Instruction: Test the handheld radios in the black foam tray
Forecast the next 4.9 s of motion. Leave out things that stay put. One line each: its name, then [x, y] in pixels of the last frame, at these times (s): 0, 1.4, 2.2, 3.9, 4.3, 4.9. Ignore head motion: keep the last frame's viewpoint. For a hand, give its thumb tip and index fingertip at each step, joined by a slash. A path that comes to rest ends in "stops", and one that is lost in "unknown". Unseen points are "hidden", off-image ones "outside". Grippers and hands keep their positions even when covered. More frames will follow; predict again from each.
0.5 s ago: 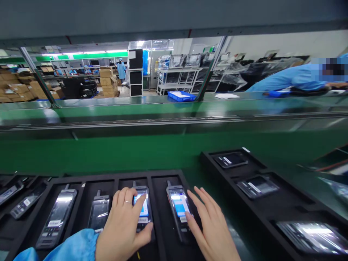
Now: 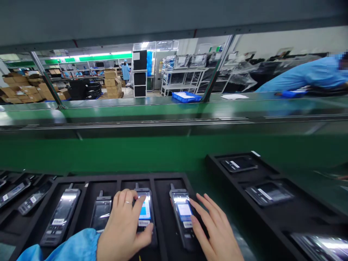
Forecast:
black handheld radio: [61, 215] [61, 215] [69, 195] [82, 230] [89, 241] [86, 252]
left hand: [143, 220]/[146, 199] [124, 214]/[129, 200] [74, 206]/[61, 184] [65, 237]/[79, 198] [70, 257]/[80, 214] outside/[79, 219]
right hand: [193, 219]/[191, 200] [199, 227]/[191, 210] unknown

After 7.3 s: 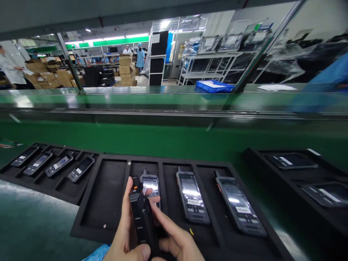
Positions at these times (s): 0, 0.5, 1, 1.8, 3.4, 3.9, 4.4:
black handheld radio: [142, 221] [111, 190] [108, 193] stops
black handheld radio: [152, 191] [152, 191] [153, 193] [156, 206] [148, 219] [153, 223] [154, 223]
left hand: [147, 241]/[129, 184] [114, 184]/[102, 161] [151, 197]/[146, 172] [156, 204]/[137, 176] [151, 233]/[130, 181] unknown

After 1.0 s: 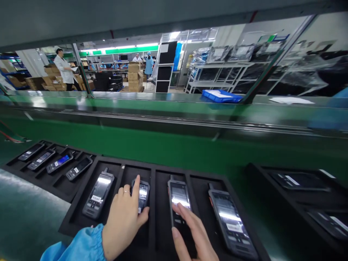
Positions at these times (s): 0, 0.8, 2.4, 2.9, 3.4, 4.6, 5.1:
black handheld radio: [141, 198] [137, 208] [123, 217] [133, 224] [130, 222] [132, 198] [120, 188]
black handheld radio: [181, 204] [181, 204] [181, 204] [181, 204] [181, 204] [170, 205] [148, 208]
left hand: [141, 202]/[139, 177] [140, 208]/[127, 180] [128, 233]/[120, 183] unknown
right hand: [177, 226]/[176, 206] [140, 252]/[148, 246] unknown

